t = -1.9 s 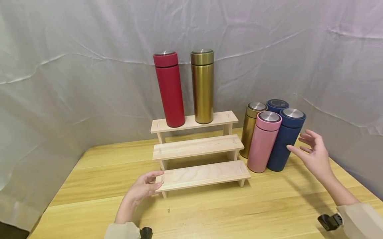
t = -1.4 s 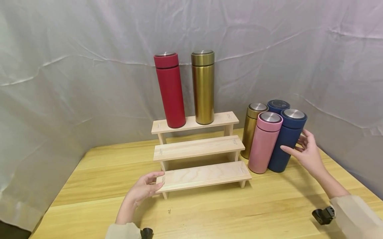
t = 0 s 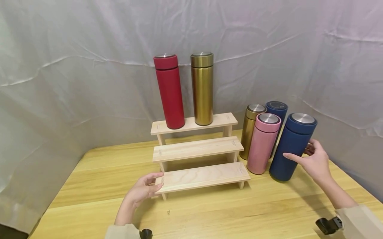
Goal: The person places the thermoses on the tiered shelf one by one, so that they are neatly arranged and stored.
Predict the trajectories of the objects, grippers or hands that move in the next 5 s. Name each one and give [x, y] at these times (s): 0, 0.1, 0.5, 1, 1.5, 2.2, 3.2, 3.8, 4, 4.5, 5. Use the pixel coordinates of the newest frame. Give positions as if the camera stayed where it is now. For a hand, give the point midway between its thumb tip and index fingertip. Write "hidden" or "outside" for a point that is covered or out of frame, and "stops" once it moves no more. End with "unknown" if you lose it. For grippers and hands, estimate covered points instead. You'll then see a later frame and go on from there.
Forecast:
blue thermos with silver top: [292, 147] [292, 147] [290, 148] [283, 149] [270, 144] [252, 135] [211, 119] [187, 118] [183, 117] [178, 119] [172, 120]
right hand: [297, 146] [297, 147] [294, 147] [284, 147] [272, 142] [254, 132] [213, 118] [189, 116] [185, 115] [180, 118] [176, 117]

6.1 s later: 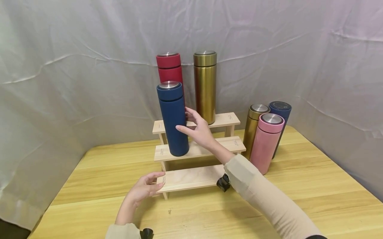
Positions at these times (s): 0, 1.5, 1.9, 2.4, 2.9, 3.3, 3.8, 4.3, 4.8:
right hand: [182, 117] [208, 131] [217, 133] [231, 138] [245, 142] [254, 149] [268, 151] [280, 143] [281, 140]

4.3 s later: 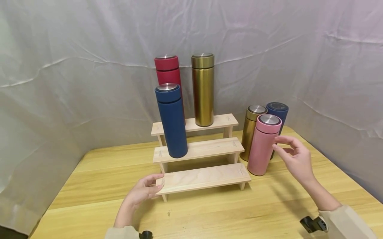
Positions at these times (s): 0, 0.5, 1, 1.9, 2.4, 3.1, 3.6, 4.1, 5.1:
pink thermos: [263, 145] [263, 145] [263, 145] [262, 145] [266, 138] [264, 127] [261, 115] [247, 110] [213, 115]
right hand: [277, 143] [278, 141] [270, 141] [266, 142] [269, 136] [267, 125] [264, 116] [250, 111] [217, 114]

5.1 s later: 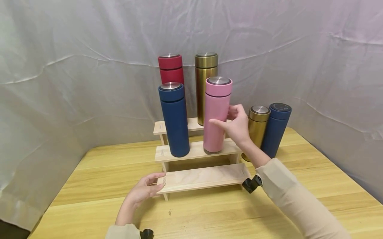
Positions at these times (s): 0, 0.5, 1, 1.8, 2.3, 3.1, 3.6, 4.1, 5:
right hand: [220, 114] [214, 116] [214, 116] [223, 123] [235, 130] [249, 138] [260, 143] [274, 139] [284, 131]

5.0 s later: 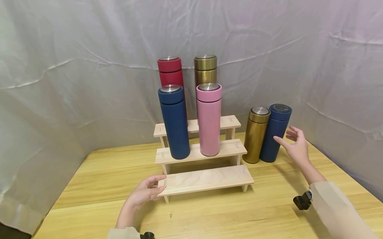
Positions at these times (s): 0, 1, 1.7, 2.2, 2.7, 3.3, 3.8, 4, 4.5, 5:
blue thermos with black top: [275, 133] [275, 133] [280, 134] [283, 135] [282, 141] [282, 145] [274, 148] [270, 147] [253, 147] [240, 148]
right hand: [285, 132] [276, 131] [282, 134] [286, 136] [285, 141] [282, 144] [275, 145] [271, 144] [253, 144] [241, 146]

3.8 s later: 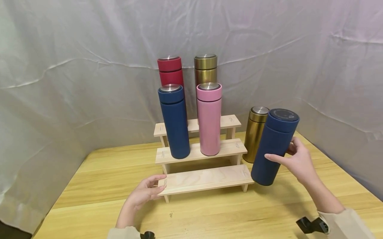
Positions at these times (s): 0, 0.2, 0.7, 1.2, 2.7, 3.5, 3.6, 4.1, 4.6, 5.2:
blue thermos with black top: [274, 147] [270, 147] [253, 147] [240, 148] [187, 152] [177, 154] stops
right hand: [276, 145] [271, 144] [254, 144] [241, 146] [188, 152] [179, 154] [178, 154] [181, 154] [192, 157] [212, 155]

